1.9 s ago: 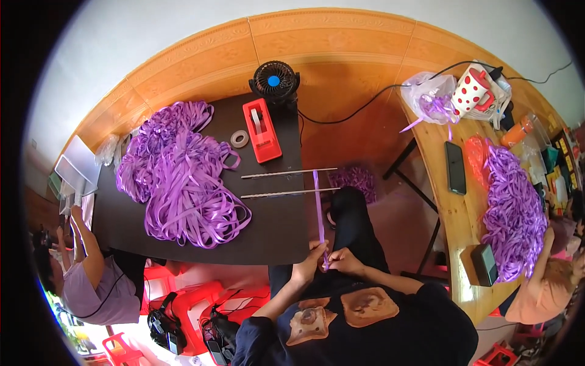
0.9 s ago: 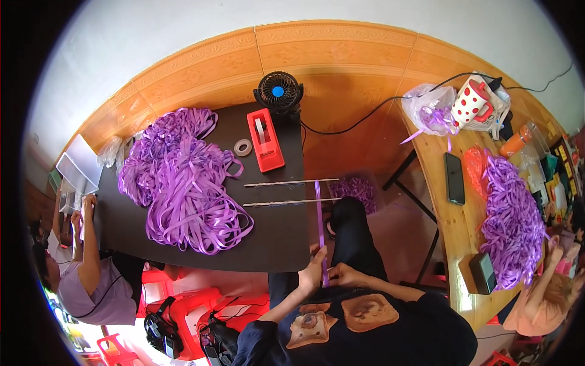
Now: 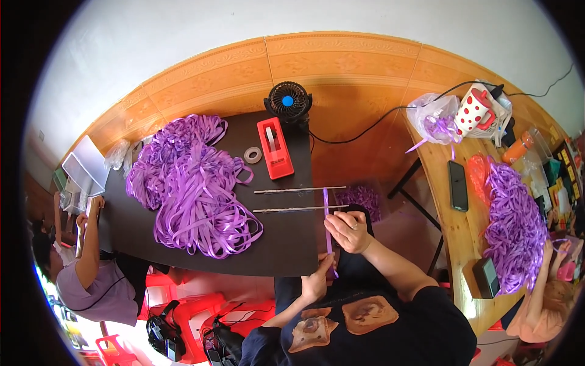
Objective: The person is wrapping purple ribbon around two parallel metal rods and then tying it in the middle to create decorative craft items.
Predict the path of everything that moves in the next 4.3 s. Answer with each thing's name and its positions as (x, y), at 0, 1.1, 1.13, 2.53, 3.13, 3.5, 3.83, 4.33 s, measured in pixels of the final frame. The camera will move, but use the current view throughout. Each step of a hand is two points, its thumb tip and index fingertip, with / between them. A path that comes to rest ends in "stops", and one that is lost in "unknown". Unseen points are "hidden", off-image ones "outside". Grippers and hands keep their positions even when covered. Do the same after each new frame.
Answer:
purple ribbon: (328, 232) (320, 162) (320, 161) (327, 217) (327, 220) (328, 223) (326, 184) (325, 201)
left hand: (329, 256)/(331, 255) (339, 252)/(343, 244) (340, 251)/(344, 242) (331, 243)/(338, 243) (330, 259)/(337, 262) (332, 261)/(338, 261) (340, 232)/(337, 221) (327, 202)/(320, 191)
right hand: (334, 232)/(328, 222) (321, 156)/(320, 160) (320, 157)/(320, 161) (343, 236)/(337, 230) (335, 240)/(329, 232) (331, 233)/(328, 228) (323, 174)/(329, 175) (321, 190)/(321, 194)

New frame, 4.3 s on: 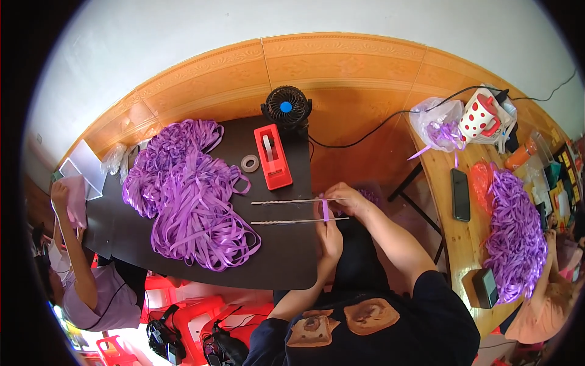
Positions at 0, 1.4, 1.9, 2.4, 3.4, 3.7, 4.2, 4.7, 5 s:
piece of clear tape: hidden hidden hidden hidden (286, 173) (304, 178) hidden hidden hidden
left hand: (328, 211)/(321, 199) (331, 220)/(332, 217) (309, 214)/(333, 215) stops
right hand: (321, 198)/(322, 202) (327, 226)/(325, 229) (350, 205)/(348, 207) (275, 162)/(283, 165) (288, 177)/(293, 180) (311, 184)/(315, 187) (332, 209)/(339, 209) (332, 209)/(340, 207) (324, 211)/(336, 207)

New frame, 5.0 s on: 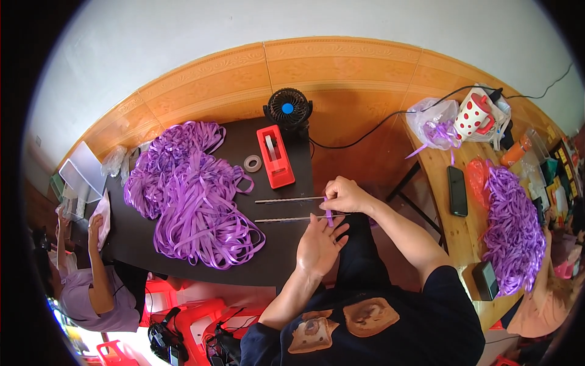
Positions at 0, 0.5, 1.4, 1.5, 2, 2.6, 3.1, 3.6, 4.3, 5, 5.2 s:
right hand: (325, 209)/(336, 206) (324, 206)/(338, 200) (336, 210)/(331, 209) (332, 210)/(326, 210) (323, 210)/(318, 210) (332, 205)/(332, 179) (330, 206)/(327, 187) (342, 188)/(321, 186) (347, 193)/(347, 185) (329, 207)/(333, 202) (331, 197)/(333, 196)

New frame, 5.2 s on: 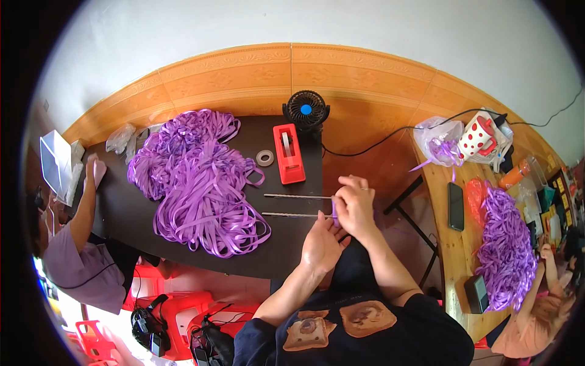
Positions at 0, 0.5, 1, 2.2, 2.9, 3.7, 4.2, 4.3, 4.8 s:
purple ribbon: (335, 210) (334, 217) (334, 220) (335, 216) (333, 212) (333, 209) (381, 208) (380, 214) hidden
left hand: (320, 213)/(342, 214) (319, 213)/(341, 215) (320, 213)/(342, 213) (317, 214)/(342, 215) (315, 215)/(340, 216) (335, 223)/(349, 221) (360, 238)/(369, 236) (366, 249)/(377, 246) (217, 222)/(214, 220)
right hand: (338, 199)/(339, 198) (338, 214)/(337, 208) (331, 211)/(327, 203) (337, 209)/(331, 207) (333, 208)/(330, 185) (331, 202)/(329, 196) (378, 195)/(375, 192) (383, 201)/(385, 194) (389, 213)/(389, 209)

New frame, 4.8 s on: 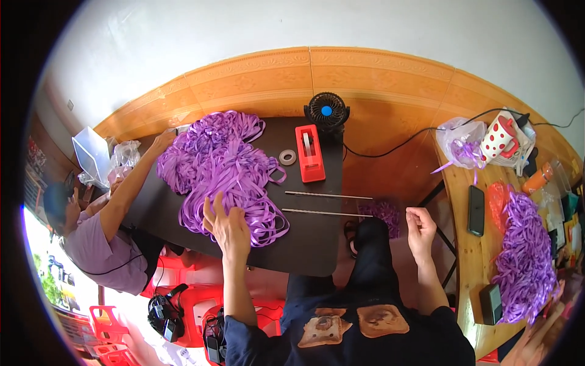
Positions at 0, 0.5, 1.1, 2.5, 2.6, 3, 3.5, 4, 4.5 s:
purple ribbon: hidden (320, 230) (396, 256) (369, 206) (367, 205) (355, 205) (357, 218) (351, 237) (350, 241)
left hand: (240, 214)/(238, 212) (341, 266)/(348, 256) (241, 205)/(238, 201) (368, 224)/(370, 221) (366, 224)/(368, 220) (355, 219)/(357, 214) (361, 239)/(363, 237) (354, 267)/(355, 267) (350, 280)/(352, 277)
right hand: (408, 214)/(409, 210) (349, 257)/(342, 250) (416, 257)/(413, 256) (374, 193)/(374, 191) (373, 192)/(373, 190) (359, 194)/(359, 190) (348, 220)/(349, 219) (347, 270)/(348, 271) (343, 293)/(343, 291)

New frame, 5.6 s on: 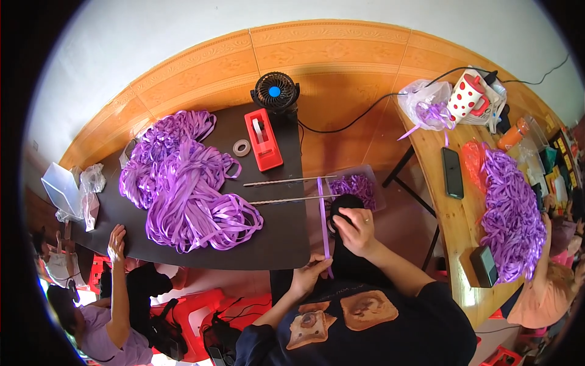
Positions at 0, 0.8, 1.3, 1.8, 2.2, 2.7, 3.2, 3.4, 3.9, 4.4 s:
purple ribbon: (324, 227) (328, 228) (317, 166) (321, 187) (320, 193) (324, 205) (325, 207) (323, 208) stops
left hand: (328, 261)/(329, 260) (324, 264)/(328, 255) (339, 250)/(343, 240) (329, 209)/(326, 200) (322, 202)/(325, 199) (330, 235)/(336, 234) (332, 245)/(332, 245) (330, 244)/(328, 241) (327, 245)/(331, 251) (326, 252)/(331, 258)
right hand: (341, 228)/(337, 219) (330, 228)/(328, 219) (317, 152)/(318, 158) (318, 178)/(316, 182) (321, 213)/(317, 216) (330, 220)/(328, 219) (323, 227)/(325, 228) (322, 227)/(325, 229) (322, 226)/(325, 229) (331, 242)/(326, 234)

